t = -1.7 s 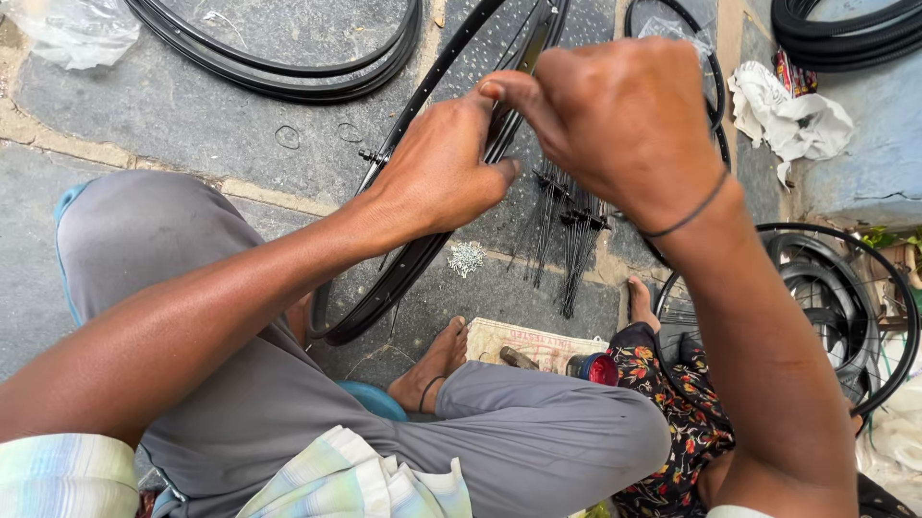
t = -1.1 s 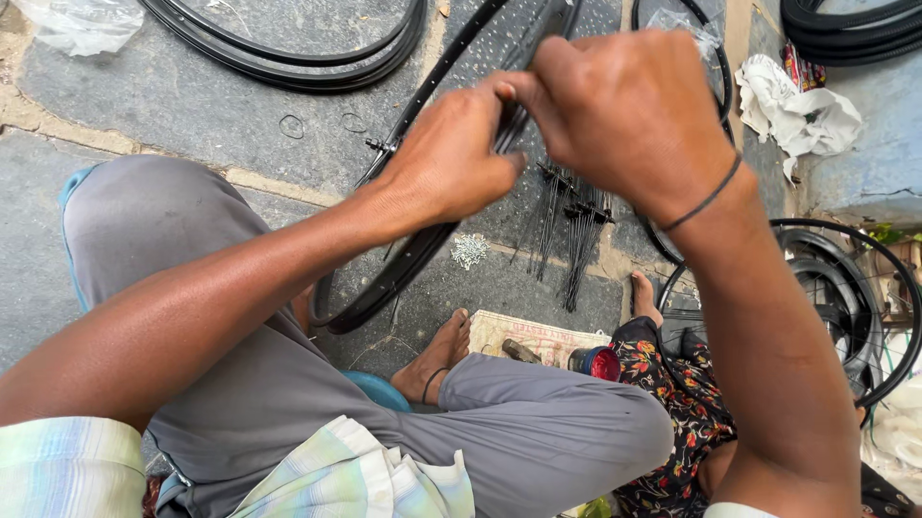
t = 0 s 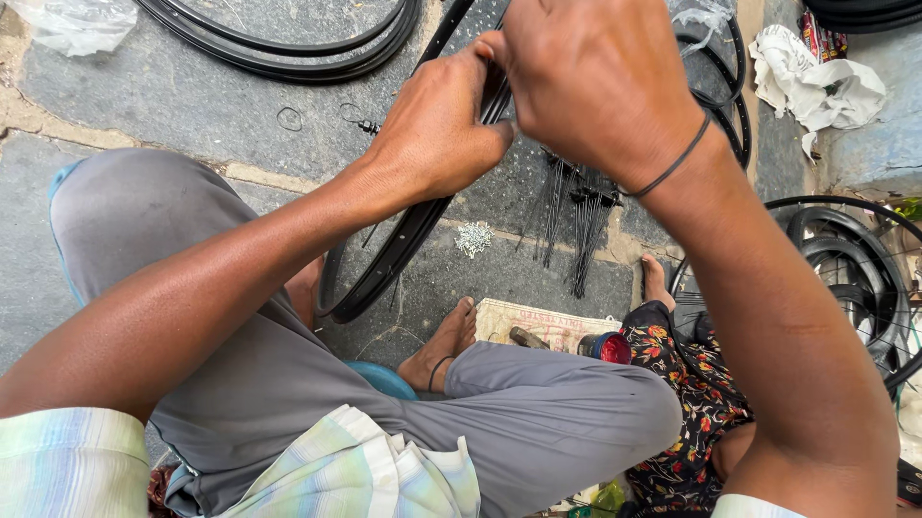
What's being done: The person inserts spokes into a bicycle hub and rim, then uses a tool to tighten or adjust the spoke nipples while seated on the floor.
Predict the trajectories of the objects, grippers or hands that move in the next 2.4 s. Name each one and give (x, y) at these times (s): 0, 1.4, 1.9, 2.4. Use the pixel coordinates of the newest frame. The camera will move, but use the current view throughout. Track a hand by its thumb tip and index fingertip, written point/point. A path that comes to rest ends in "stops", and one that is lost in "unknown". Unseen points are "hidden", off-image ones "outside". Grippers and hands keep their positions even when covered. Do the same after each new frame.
black bicycle wheel with hub and spokes: (421, 144) (415, 146) (449, 145) (456, 121)
left hand: (491, 126)/(487, 81) (492, 125)/(494, 79) (539, 104)/(525, 85) (472, 151)/(487, 92)
right hand: (494, 46)/(536, 38) (514, 70)/(527, 65) (413, 157)/(416, 149) (448, 81)/(462, 76)

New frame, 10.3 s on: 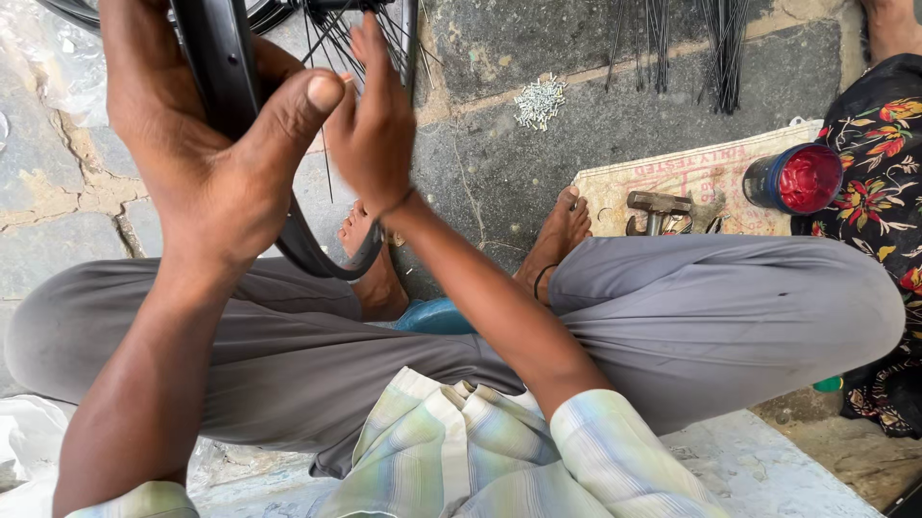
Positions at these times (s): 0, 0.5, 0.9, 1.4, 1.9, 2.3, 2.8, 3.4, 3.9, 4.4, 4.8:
black bicycle wheel with hub and spokes: (303, 72) (293, 58) (291, 66) (281, 67) (276, 49) (276, 41) (278, 39) (256, 51) (257, 42) (273, 99) (262, 93)
left hand: (306, 120)/(210, 7) (311, 76)/outside (294, 79)/outside (289, 37)/outside (295, 28)/outside (305, 67)/(217, 9) (271, 20)/outside (276, 40)/outside (326, 67)/(244, 35) (281, 67)/(231, 81) (289, 45)/(225, 69)
right hand: (338, 79)/(363, 29) (377, 48)/(384, 63) (368, 79)/(380, 102) (356, 91)/(349, 68) (286, 75)/(285, 68) (273, 54)/(274, 40) (341, 41)/(358, 46) (331, 20)/outside (302, 47)/(298, 18) (518, 29)/(520, 31) (531, 142)/(538, 133)

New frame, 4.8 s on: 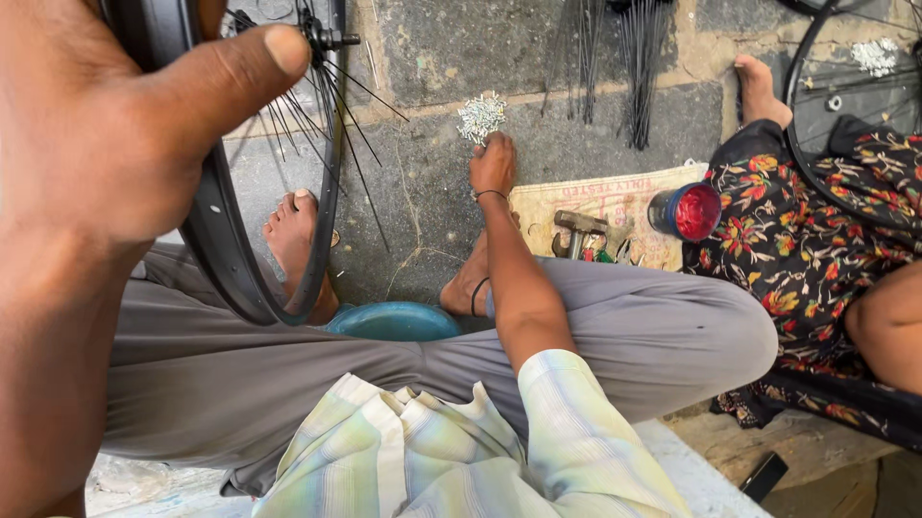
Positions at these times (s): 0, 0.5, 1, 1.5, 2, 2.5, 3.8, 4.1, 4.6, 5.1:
black bicycle wheel with hub and spokes: (252, 94) (223, 101) (169, 103) (171, 107) (161, 115) (179, 113) (161, 113) (176, 93) (203, 85) (203, 37)
left hand: (288, 46)/(213, 63) (312, 70)/(229, 50) (272, 97)/(225, 81) (286, 105)/(247, 81) (280, 114)/(260, 87) (296, 115)/(266, 81) (268, 118)/(246, 64) (285, 90)/(242, 47) (284, 134)/outside (311, 160)/(249, 12)
right hand: (481, 148)/(488, 141) (479, 147)/(486, 150) outside outside (4, 28)/outside (168, 31)/outside outside outside (289, 64)/(281, 22) (295, 51)/(289, 30)

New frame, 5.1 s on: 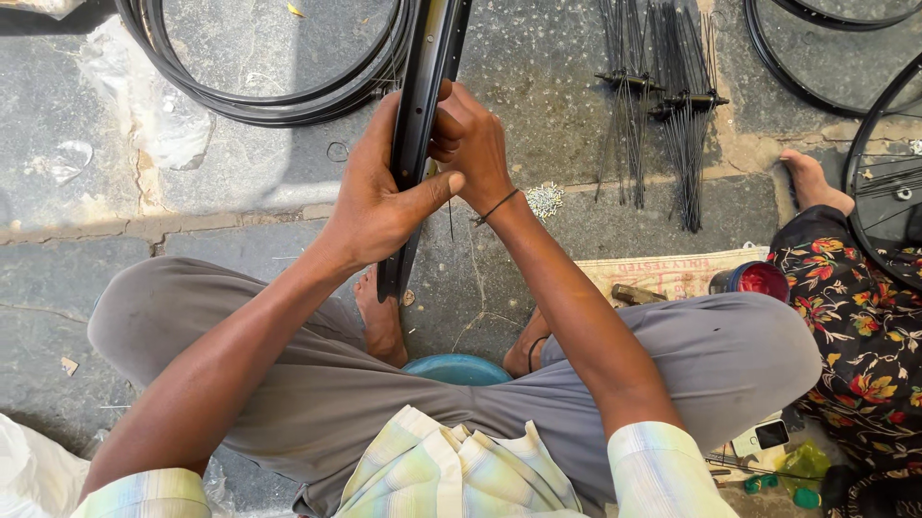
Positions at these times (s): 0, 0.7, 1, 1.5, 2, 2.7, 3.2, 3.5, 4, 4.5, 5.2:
black bicycle wheel with hub and spokes: (418, 108) (416, 113) (407, 159) (397, 143) (391, 158) (379, 167) (381, 160) (382, 165) (381, 168) (394, 175) (413, 146)
left hand: (459, 180)/(443, 97) (462, 194)/(439, 138) (449, 177)/(418, 149) (419, 170)/(404, 125) (452, 162)/(416, 132) (459, 170)/(428, 134) (460, 179)/(431, 142) (458, 176)/(431, 142) (458, 177)/(436, 131) (454, 151)/(434, 100) (429, 154)/(391, 111)
right hand: (429, 137)/(429, 123) (423, 141)/(426, 116) (551, 119)/(553, 121) (536, 227)/(545, 223) (527, 101)/(523, 104) (428, 104)/(373, 98) (410, 134)/(449, 110) (399, 134)/(453, 117) (409, 129)/(446, 123) (468, 70)/(509, 79) (393, 164)/(391, 138)

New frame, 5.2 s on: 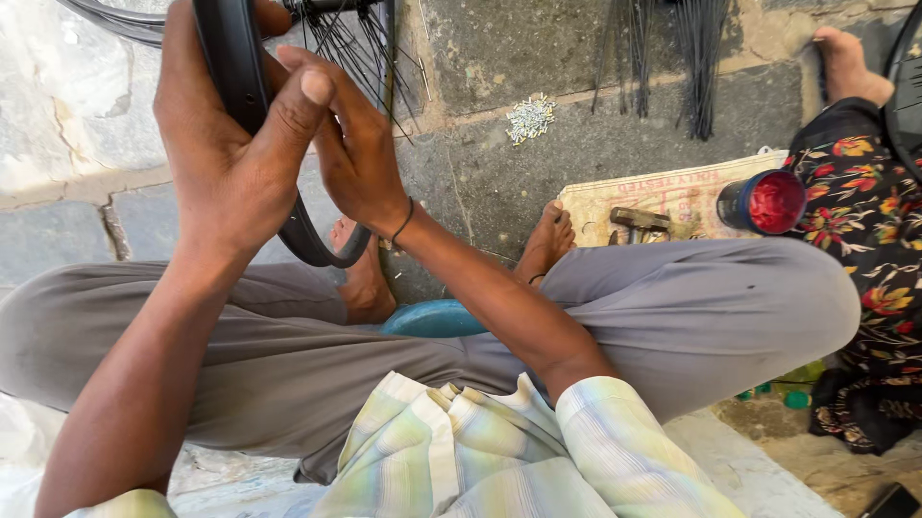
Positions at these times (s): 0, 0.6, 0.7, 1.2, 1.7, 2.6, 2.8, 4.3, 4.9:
black bicycle wheel with hub and spokes: (303, 72) (294, 71) (293, 68) (281, 70) (276, 60) (282, 98) (288, 81) (220, 97) (232, 91)
small silver spoke nipple: hidden hidden hidden hidden hidden hidden hidden outside (150, 1)
left hand: (324, 81)/(261, 22) (326, 67)/(264, 63) (325, 67)/(264, 62) (324, 71)/(280, 29) (326, 59)/(271, 7) (311, 56)/(271, 66) (317, 56)/(269, 55) (299, 72)/(260, 1) (320, 84)/(285, 11)
right hand: (312, 96)/(300, 60) (361, 37)/(376, 56) (365, 35)/(376, 55) (354, 40)/(345, 26) (310, 41)/(304, 13) (551, 132)/(554, 129) (522, 146)/(534, 138) outside outside

